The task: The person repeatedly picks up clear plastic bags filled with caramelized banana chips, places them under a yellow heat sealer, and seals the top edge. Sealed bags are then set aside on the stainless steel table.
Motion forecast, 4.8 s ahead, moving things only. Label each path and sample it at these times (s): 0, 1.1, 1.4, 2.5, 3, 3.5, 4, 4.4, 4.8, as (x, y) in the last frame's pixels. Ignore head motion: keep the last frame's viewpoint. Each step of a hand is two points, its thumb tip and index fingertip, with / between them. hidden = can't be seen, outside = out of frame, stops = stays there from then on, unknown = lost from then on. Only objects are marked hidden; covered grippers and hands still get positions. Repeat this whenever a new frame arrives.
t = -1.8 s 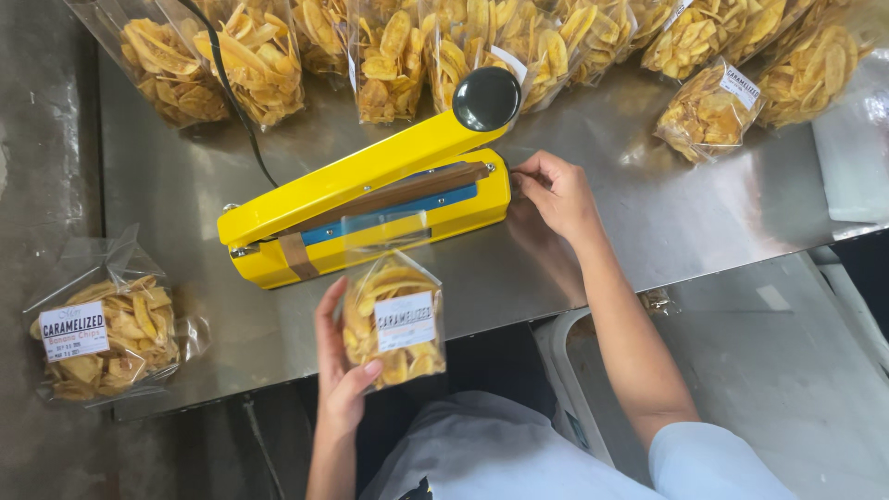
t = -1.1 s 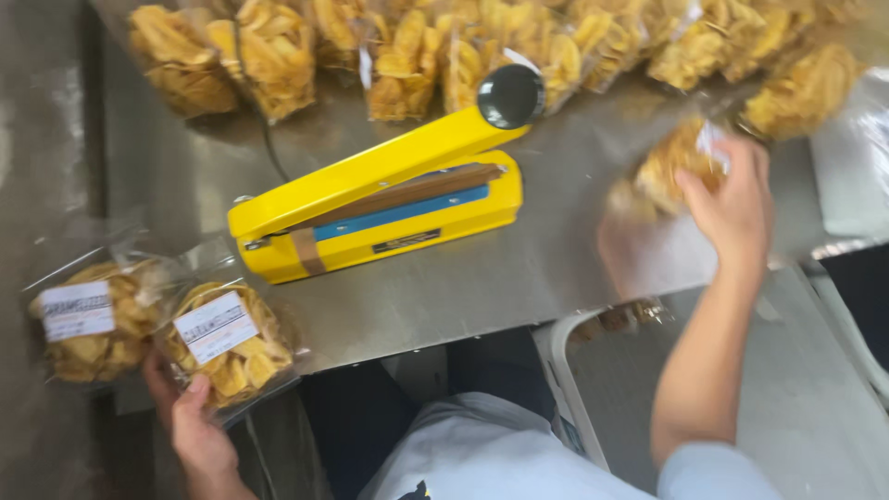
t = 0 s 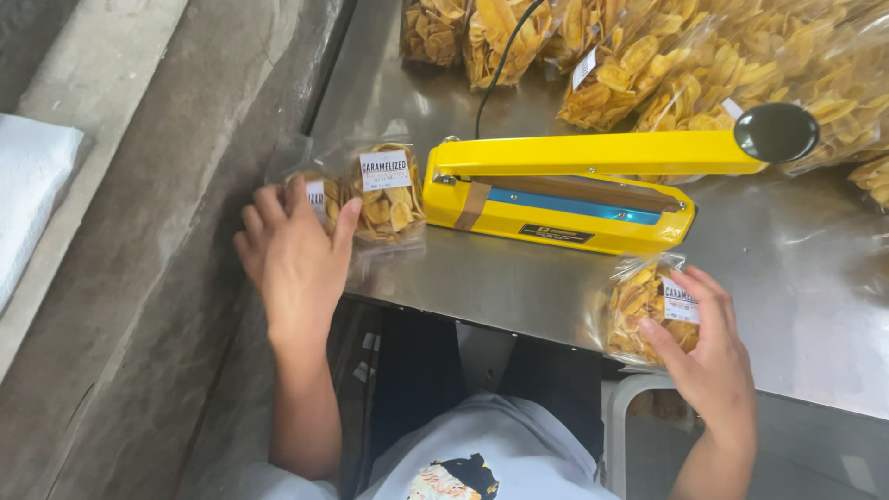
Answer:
small labeled bag of banana chips: (653, 312) (488, 303) (300, 179) (296, 168) stops
small labeled bag of banana chips: (690, 114) (690, 114) (690, 114) (584, 339) (556, 260) (560, 298) (551, 286) (559, 278) (567, 282)
left hand: (352, 210)/(299, 186) (512, 357)/(473, 290) (325, 204)/(271, 158) (589, 321)/(601, 279) (526, 262)/(564, 213) (550, 265)/(551, 260) (537, 262)/(558, 254) (581, 298)/(582, 257) (576, 302)/(579, 255)
right hand: (645, 325)/(679, 277) (570, 366)/(592, 299) (812, 129)/(834, 105) (688, 257)/(680, 224) (644, 258)/(620, 228) (627, 271)/(621, 263) (611, 276)/(609, 259) (597, 271)/(605, 260) (613, 267)/(621, 253)

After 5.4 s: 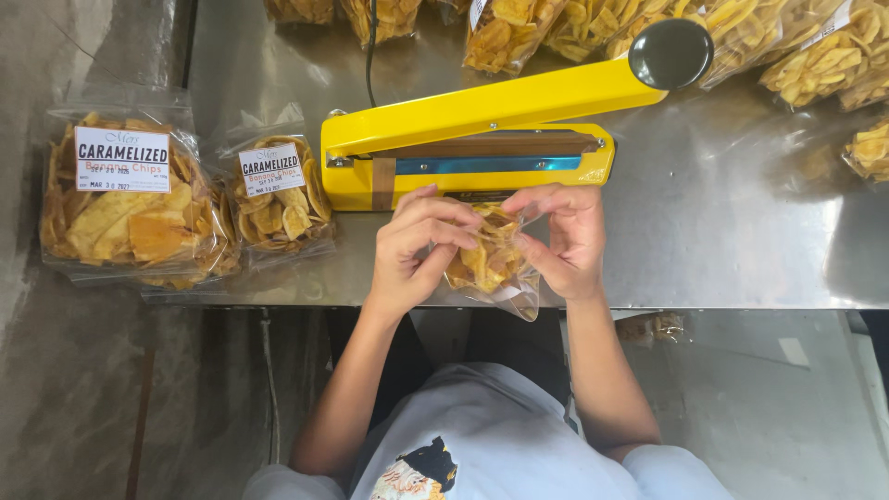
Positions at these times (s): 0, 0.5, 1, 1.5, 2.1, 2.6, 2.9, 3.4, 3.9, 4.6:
small labeled bag of banana chips: (489, 254) (480, 253) (482, 257) (472, 258) (465, 240) (480, 243) (479, 254) (480, 258) (502, 300) (508, 218)
left hand: (454, 236)/(465, 241) (462, 236)/(475, 232) (446, 242)/(457, 244) (441, 263)/(459, 231) (458, 267)/(435, 259) (469, 272)/(452, 270) (468, 267)/(463, 255) (489, 272)/(481, 216) (452, 304)/(482, 252) (453, 204)/(509, 200)
right hand: (515, 232)/(547, 201) (492, 225)/(510, 201) (523, 224)/(563, 195) (509, 259)/(505, 234) (496, 263)/(513, 252) (512, 263)/(530, 238) (527, 254)/(519, 253) (495, 281)/(524, 210) (535, 286)/(539, 269) outside/(562, 3)

